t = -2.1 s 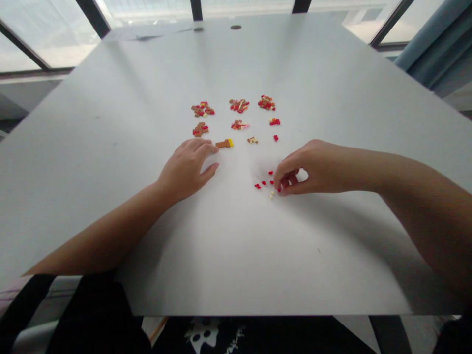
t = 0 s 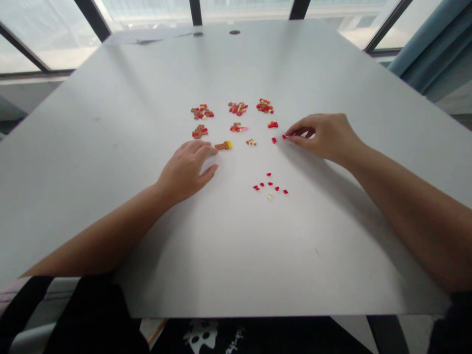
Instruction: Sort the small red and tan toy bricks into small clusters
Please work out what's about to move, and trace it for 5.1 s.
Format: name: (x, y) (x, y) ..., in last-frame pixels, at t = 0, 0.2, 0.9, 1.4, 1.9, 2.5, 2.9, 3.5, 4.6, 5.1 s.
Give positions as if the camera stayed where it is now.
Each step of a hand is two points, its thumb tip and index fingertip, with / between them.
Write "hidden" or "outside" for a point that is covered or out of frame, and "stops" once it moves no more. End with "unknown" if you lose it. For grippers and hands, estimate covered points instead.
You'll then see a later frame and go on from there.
left hand: (213, 165)/(217, 156) (214, 165)/(217, 155) (214, 164)/(218, 155) (214, 163)/(217, 156) (215, 160)/(218, 163) (216, 165)/(222, 167) (219, 167)/(222, 169) (238, 193)/(252, 181) (256, 184)/(262, 184) (252, 181)/(258, 185)
right hand: (288, 137)/(281, 140) (288, 134)/(283, 135) (272, 174)/(269, 181) (271, 174)/(267, 180) (266, 173)/(267, 178) (293, 129)/(290, 131) (269, 176)/(264, 177) (280, 166)/(270, 170) stops

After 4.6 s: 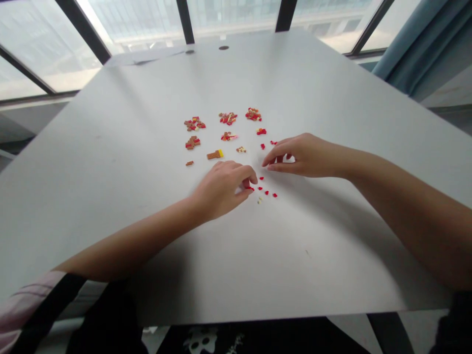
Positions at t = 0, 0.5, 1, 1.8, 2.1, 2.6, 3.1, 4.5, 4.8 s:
small red brick: (250, 189) hidden hidden hidden hidden (193, 178) hidden hidden hidden
small red brick: (252, 189) (252, 189) (253, 187) (250, 189) (226, 183) (192, 174) (188, 172) hidden hidden
left hand: (247, 186)/(253, 186) (244, 183)/(249, 187) (254, 185)/(252, 187) (246, 184)/(247, 186) (202, 175)/(199, 180) (188, 176)/(187, 175) (240, 185)/(255, 175) unknown

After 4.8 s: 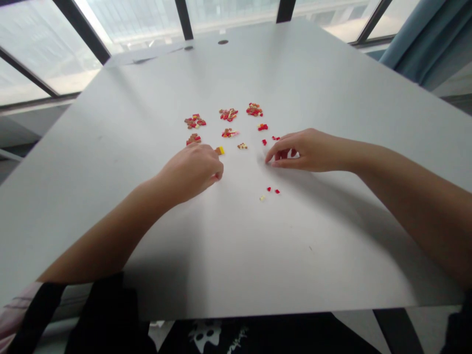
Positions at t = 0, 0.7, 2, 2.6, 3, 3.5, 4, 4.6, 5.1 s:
small red brick: (268, 189) (268, 189) (264, 185) (240, 179) hidden hidden hidden hidden hidden
small red brick: (277, 192) (277, 192) (268, 182) (203, 167) stops
small pale yellow brick: (262, 199) (262, 199) (262, 199) (262, 199) (262, 199) (262, 199) (256, 189) (251, 185) (236, 173)
right hand: (274, 165)/(268, 168) (274, 164)/(267, 167) (265, 185)/(264, 191) (262, 159)/(257, 163) (265, 159)/(260, 162) (262, 162)/(258, 166) (259, 185)/(258, 193) (256, 182)/(254, 190) (243, 173)/(237, 178)

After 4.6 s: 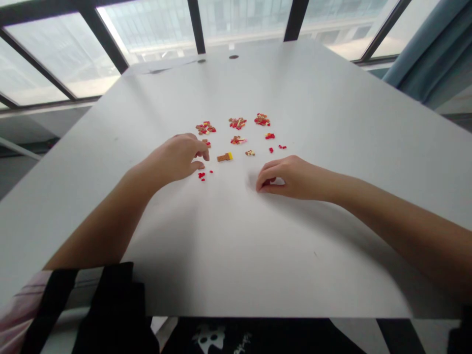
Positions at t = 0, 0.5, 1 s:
small pale yellow brick: (257, 191) (243, 178) (230, 172)
left hand: (201, 163)/(205, 163) (206, 162)/(210, 163) (204, 171)/(205, 175)
right hand: (262, 188)/(260, 196) (249, 179)/(244, 184) (236, 171)/(229, 173)

